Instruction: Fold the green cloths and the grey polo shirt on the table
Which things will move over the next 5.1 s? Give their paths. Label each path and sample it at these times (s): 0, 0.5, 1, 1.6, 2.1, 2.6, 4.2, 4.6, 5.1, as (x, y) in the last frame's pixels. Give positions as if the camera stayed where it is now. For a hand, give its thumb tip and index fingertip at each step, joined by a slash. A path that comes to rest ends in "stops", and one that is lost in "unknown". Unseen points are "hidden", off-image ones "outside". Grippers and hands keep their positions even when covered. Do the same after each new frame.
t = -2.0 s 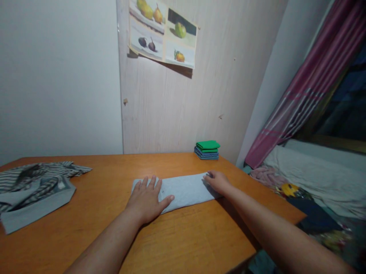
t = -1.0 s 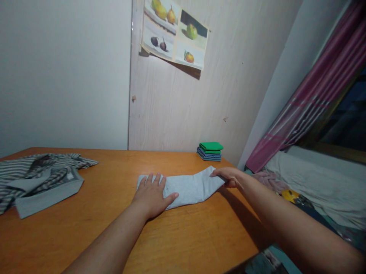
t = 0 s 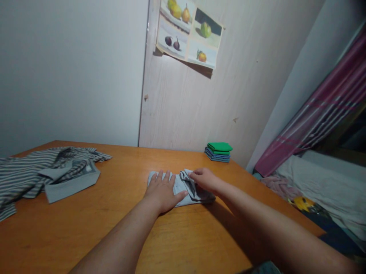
light grey cloth: (181, 188) (178, 187) (178, 191) (178, 190) (182, 187) (181, 189) (170, 193) (161, 192) (158, 191)
left hand: (188, 192)/(175, 176) (187, 194)/(175, 176) (189, 202)/(178, 179) (190, 202)/(177, 178) (190, 202)/(176, 178) (176, 175)/(175, 177) (158, 174)/(158, 183) (154, 184)/(152, 186) (156, 194)/(151, 194)
right hand: (189, 175)/(191, 181) (181, 181)/(180, 175) (178, 184)/(179, 176) (184, 181)/(182, 175) (204, 186)/(209, 194) (201, 189)/(207, 190) (188, 211)/(184, 204) (168, 195)/(166, 190) (163, 200)/(162, 194)

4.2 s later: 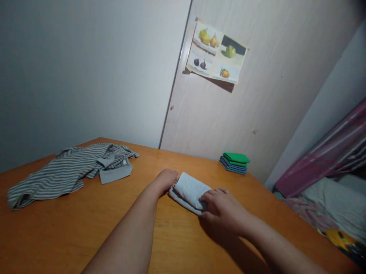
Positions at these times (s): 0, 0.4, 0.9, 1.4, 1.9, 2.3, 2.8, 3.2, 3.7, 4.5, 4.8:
light grey cloth: (190, 192) (181, 190) (177, 189) (190, 195) (198, 193) (206, 192) (208, 191) (208, 190) (205, 190) (208, 191) (207, 186)
left hand: (178, 175)/(178, 182) (175, 183)/(173, 184) (176, 192)/(172, 191) (192, 171)/(195, 168) (189, 183)/(184, 173) (192, 189)/(182, 173) (192, 190)/(182, 173) (192, 194)/(183, 173) (192, 199)/(184, 173) (194, 201)/(184, 173) (188, 189)/(184, 175)
right hand: (205, 212)/(202, 204) (187, 193)/(185, 189) (183, 197)/(182, 192) (198, 190)/(193, 187) (215, 199)/(215, 205) (207, 191)/(206, 194) (200, 190)/(203, 196) (204, 190)/(206, 192) (204, 187)/(205, 188) (212, 183)/(207, 181) (184, 196)/(189, 176)

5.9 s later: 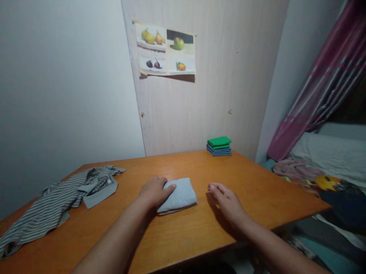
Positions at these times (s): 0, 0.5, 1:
light grey cloth: (177, 196) (181, 201) (190, 191)
left hand: (174, 186)/(168, 184) (176, 193)/(168, 194) (177, 182)/(178, 185)
right hand: (210, 186)/(207, 189) (190, 207)/(190, 213) (192, 198)/(185, 200)

